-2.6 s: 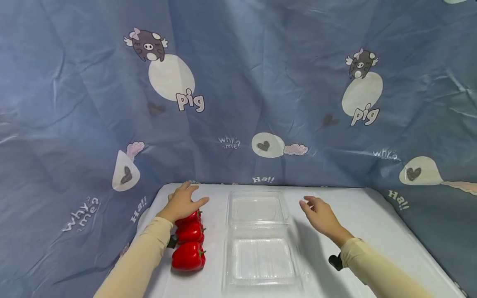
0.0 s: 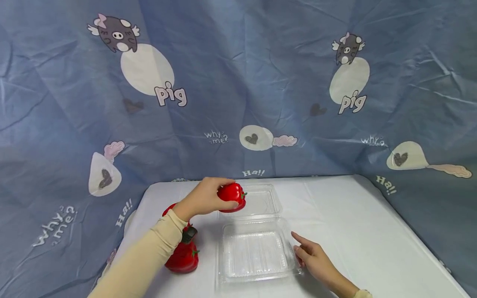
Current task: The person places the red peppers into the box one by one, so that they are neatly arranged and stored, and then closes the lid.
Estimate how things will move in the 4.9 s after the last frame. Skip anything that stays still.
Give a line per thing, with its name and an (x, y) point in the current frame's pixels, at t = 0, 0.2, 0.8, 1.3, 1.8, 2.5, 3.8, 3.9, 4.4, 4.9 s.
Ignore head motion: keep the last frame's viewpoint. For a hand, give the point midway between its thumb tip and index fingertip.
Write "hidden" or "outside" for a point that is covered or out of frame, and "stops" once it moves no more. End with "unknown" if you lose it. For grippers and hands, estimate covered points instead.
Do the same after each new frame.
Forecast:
red bell pepper: (231, 197) (244, 207) (261, 225) (270, 232) stops
left hand: (231, 192) (245, 203) (265, 222) (272, 230) (273, 232) (271, 232) (256, 212) (252, 209) (220, 196) (192, 193)

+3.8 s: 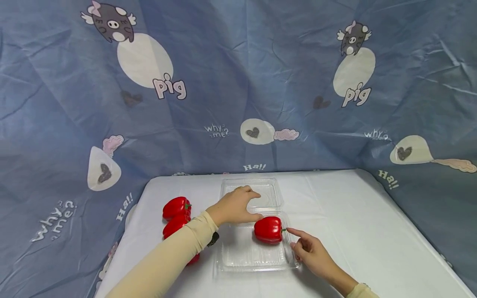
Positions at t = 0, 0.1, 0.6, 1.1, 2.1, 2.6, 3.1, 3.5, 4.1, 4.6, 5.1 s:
red bell pepper: (177, 208) (177, 208) (177, 208) (177, 208) (177, 208) (179, 205) (179, 201) (187, 195) (198, 195) (208, 195) (217, 198)
left hand: (256, 207) (253, 204) (221, 191) (192, 189) (177, 203) (178, 205) (178, 202) (184, 194) (197, 194) (207, 195) (217, 197)

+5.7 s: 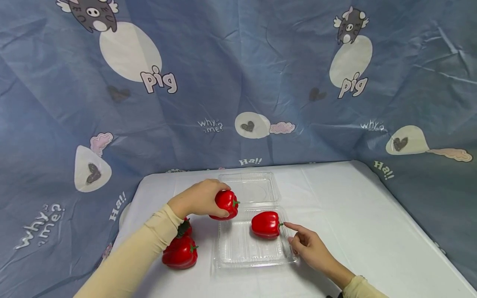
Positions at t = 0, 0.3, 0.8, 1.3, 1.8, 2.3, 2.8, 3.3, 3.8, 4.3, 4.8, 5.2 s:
red bell pepper: (224, 204) (228, 209) (232, 213) (236, 218) (237, 222) stops
left hand: (224, 203) (229, 208) (233, 212) (237, 218) (239, 222) (239, 223) (238, 221) (225, 217) (205, 214) (186, 211) (175, 217) (175, 223)

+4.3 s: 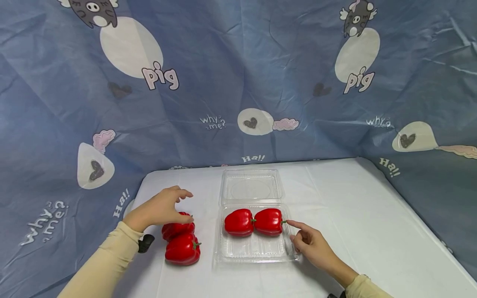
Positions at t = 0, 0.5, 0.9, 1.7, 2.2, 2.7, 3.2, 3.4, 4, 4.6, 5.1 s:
red bell pepper: (179, 228) (179, 228) (179, 228) (181, 224) (180, 217) (189, 214) (204, 218) (214, 219) (244, 225) (265, 234) (273, 238)
left hand: (188, 209) (177, 215) (178, 220) (178, 226) (178, 218) (186, 217) (201, 221) (211, 223) (240, 230) (261, 237) (269, 238)

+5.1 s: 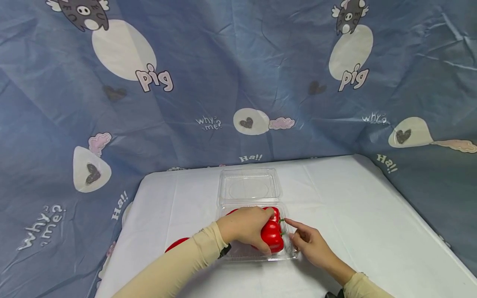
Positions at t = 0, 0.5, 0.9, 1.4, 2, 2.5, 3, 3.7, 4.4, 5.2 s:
red bell pepper: (177, 245) (177, 245) (177, 245) (177, 245) (177, 245) (177, 245) (177, 245) (177, 245) (177, 255) (183, 244)
left hand: (266, 238) (268, 241) (273, 242) (275, 245) (267, 243) (248, 232) (206, 224) (180, 240) (183, 252) (189, 243)

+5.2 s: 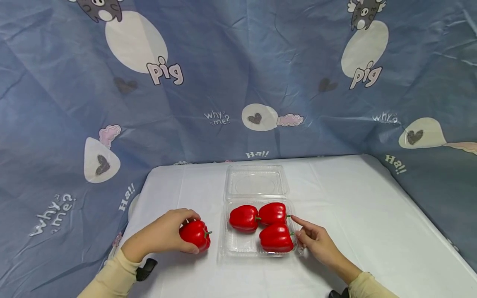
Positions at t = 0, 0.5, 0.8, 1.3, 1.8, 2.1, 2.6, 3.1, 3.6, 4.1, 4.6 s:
red bell pepper: (194, 236) (207, 230) (217, 230) (235, 230) (243, 233) (244, 235) stops
left hand: (196, 236) (208, 232) (218, 232) (236, 231) (245, 233) (246, 236) (246, 240) (246, 237) (230, 187) (231, 184) (232, 180)
right hand: (288, 225) (288, 225) (288, 225) (288, 225) (288, 225) (288, 225) (289, 225) (288, 225) (289, 225) (293, 217) (286, 185)

